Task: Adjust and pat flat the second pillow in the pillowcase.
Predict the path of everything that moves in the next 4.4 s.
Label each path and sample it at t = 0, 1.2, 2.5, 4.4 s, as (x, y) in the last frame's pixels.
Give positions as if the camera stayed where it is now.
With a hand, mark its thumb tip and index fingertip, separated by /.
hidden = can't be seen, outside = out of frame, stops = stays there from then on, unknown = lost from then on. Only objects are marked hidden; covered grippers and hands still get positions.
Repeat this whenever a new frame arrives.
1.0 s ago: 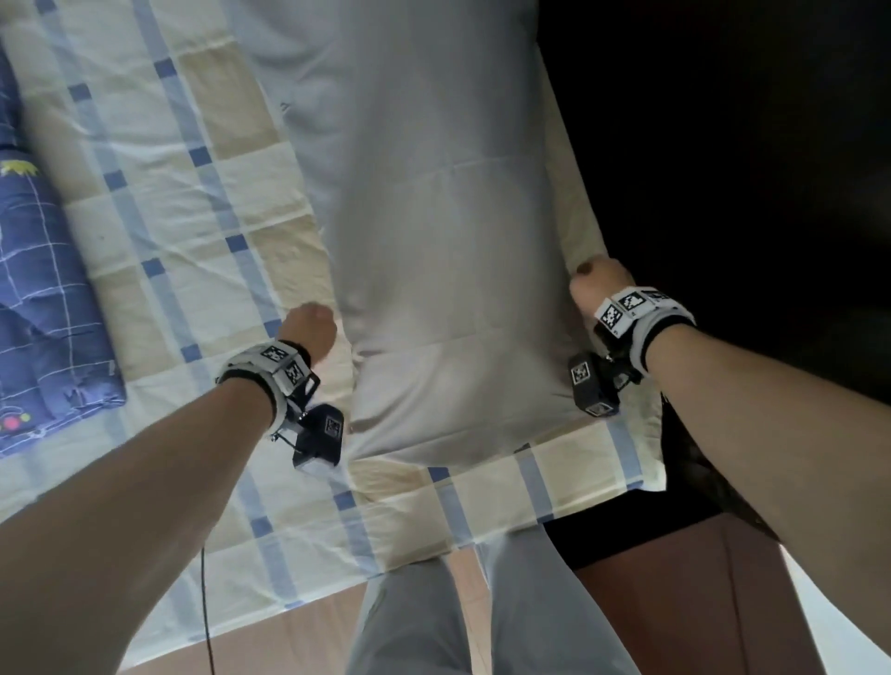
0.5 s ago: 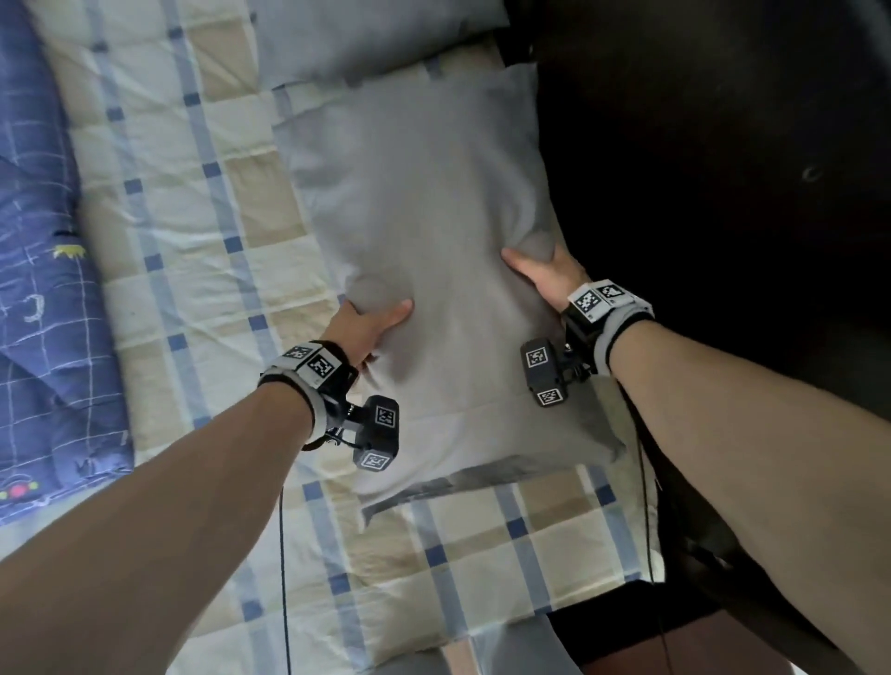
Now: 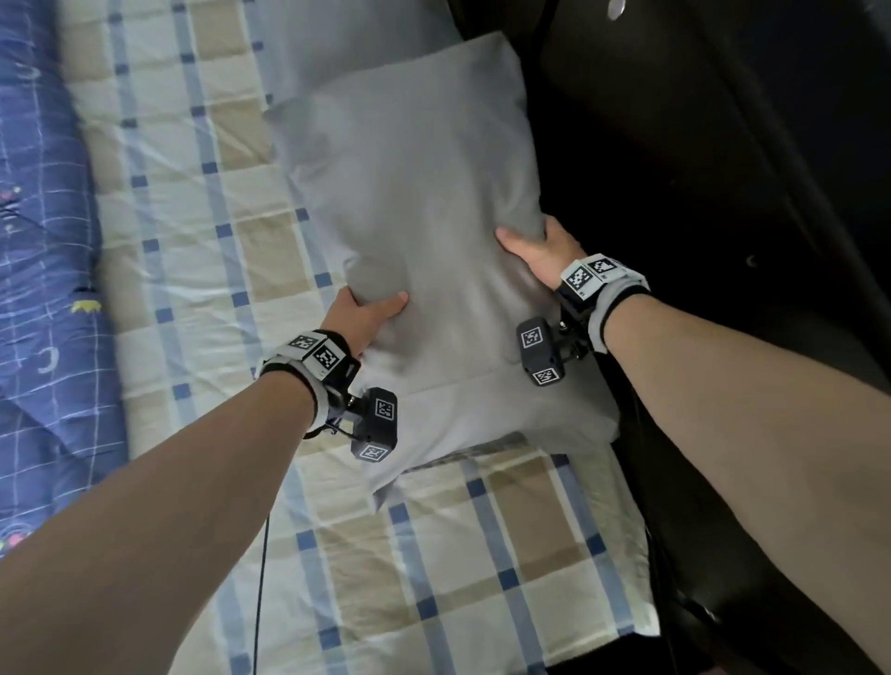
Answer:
gray pillow in pillowcase: (434, 264) (440, 320) (447, 321) (452, 329)
left hand: (417, 287)/(383, 294) (389, 537)/(378, 521) (381, 488)/(387, 473) (410, 505)/(401, 507)
right hand: (498, 227)/(522, 224) (587, 478)/(591, 480) (570, 455)/(571, 441) (576, 445)/(572, 448)

